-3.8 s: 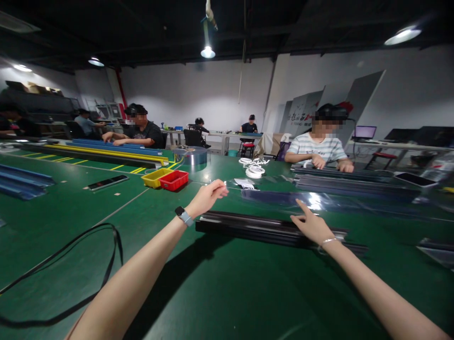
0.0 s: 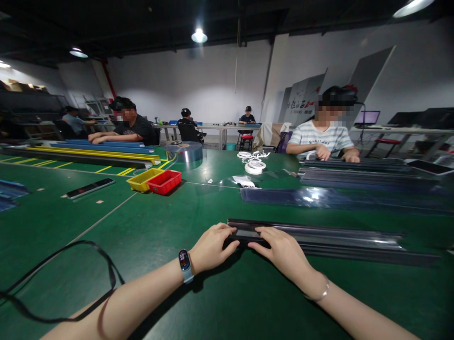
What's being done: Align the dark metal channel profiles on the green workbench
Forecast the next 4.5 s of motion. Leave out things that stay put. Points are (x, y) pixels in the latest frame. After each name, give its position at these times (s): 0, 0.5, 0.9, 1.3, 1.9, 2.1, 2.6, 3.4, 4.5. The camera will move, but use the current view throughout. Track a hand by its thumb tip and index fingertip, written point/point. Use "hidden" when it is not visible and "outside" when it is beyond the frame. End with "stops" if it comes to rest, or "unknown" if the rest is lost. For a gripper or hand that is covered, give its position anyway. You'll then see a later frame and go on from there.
left hand: (238, 243)/(240, 232) (239, 243)/(240, 233) (238, 243)/(238, 235) (238, 243)/(239, 235) (238, 243)/(238, 233) (238, 242)/(237, 233) (239, 243)/(238, 234) (238, 244)/(237, 236) (240, 246)/(235, 241)

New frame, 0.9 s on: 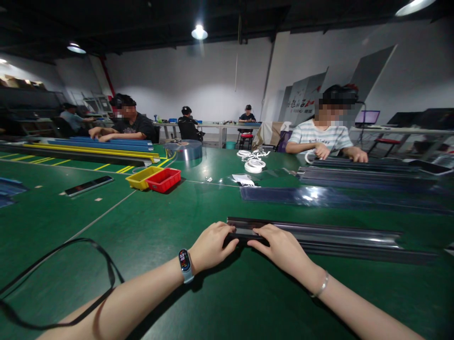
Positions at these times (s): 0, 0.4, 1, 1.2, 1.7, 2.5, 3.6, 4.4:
right hand: (253, 243)/(253, 232) (253, 244)/(255, 234) (253, 244)/(254, 235) (253, 244)/(254, 234) (253, 244)/(250, 229) (253, 243)/(253, 232) (249, 248)/(258, 240) (242, 247)/(244, 237)

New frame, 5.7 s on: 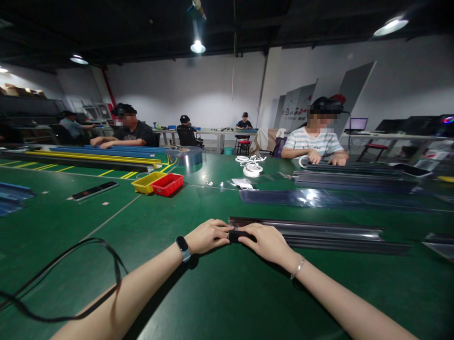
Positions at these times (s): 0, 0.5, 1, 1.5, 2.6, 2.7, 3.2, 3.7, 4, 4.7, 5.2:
left hand: (229, 243)/(232, 242) (229, 242)/(233, 242) (230, 242)/(233, 242) (232, 239)/(237, 236) (252, 240)/(244, 231) (253, 239)/(243, 230) (257, 237)/(248, 227) (254, 236)/(246, 229) (254, 235)/(248, 228) (255, 239)/(249, 230) (254, 238)/(250, 231)
right hand: (242, 239)/(240, 231) (244, 239)/(238, 230) (245, 240)/(238, 232) (243, 242)/(241, 229) (247, 243)/(243, 228) (248, 241)/(244, 227) (250, 238)/(245, 224) (250, 240)/(245, 226) (251, 239)/(245, 223) (253, 241)/(244, 226) (254, 238)/(248, 232)

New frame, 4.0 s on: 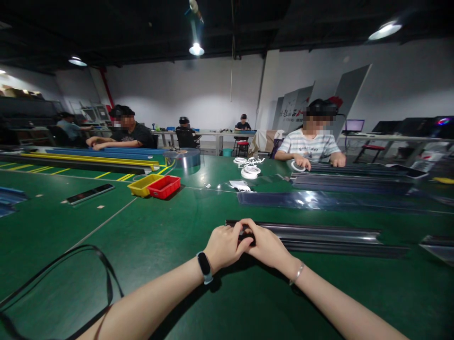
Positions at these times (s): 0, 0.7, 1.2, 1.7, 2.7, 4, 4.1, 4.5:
dark metal channel profile: (309, 239) (310, 240) (310, 241) (309, 240) (297, 241) (296, 237) (296, 236) (295, 233)
clear plastic strip: (305, 234) (306, 235) (306, 236) (304, 235) (293, 236) (292, 231) (292, 232) (291, 227)
left hand: (250, 240)/(244, 231) (251, 244)/(245, 234) (250, 242)/(246, 235) (248, 239)/(244, 240) (245, 241)/(237, 243) (247, 237)/(235, 237) (247, 237)/(235, 235) (249, 230)/(242, 227)
right hand: (247, 244)/(241, 226) (249, 244)/(240, 230) (250, 242)/(244, 235) (244, 241)/(244, 236) (243, 243)/(248, 243) (247, 241)/(250, 239) (247, 240)/(250, 237) (247, 234)/(247, 229)

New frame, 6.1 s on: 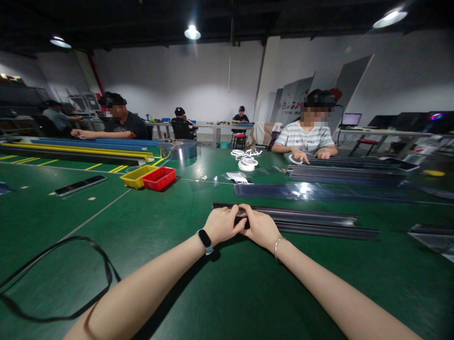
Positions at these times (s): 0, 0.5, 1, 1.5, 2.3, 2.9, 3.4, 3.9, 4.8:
right hand: (242, 226)/(241, 207) (243, 224)/(242, 204) (243, 224)/(240, 206) (242, 223)/(241, 208) (245, 222)/(240, 210) (244, 224)/(244, 211) (243, 223)/(248, 219) (242, 224)/(244, 216) (242, 225)/(243, 218)

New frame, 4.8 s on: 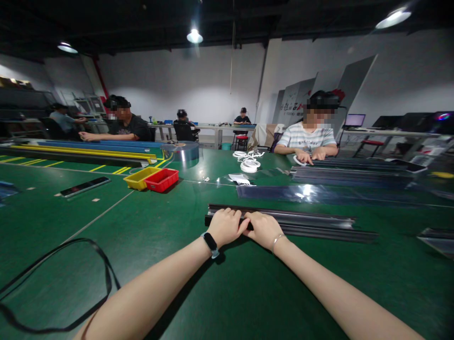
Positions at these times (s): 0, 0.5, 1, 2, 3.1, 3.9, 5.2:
right hand: (245, 227)/(247, 221) (244, 224)/(247, 220) (244, 224)/(245, 216) (245, 224)/(245, 207) (247, 224)/(245, 207) (248, 225)/(245, 212) (245, 225)/(244, 207)

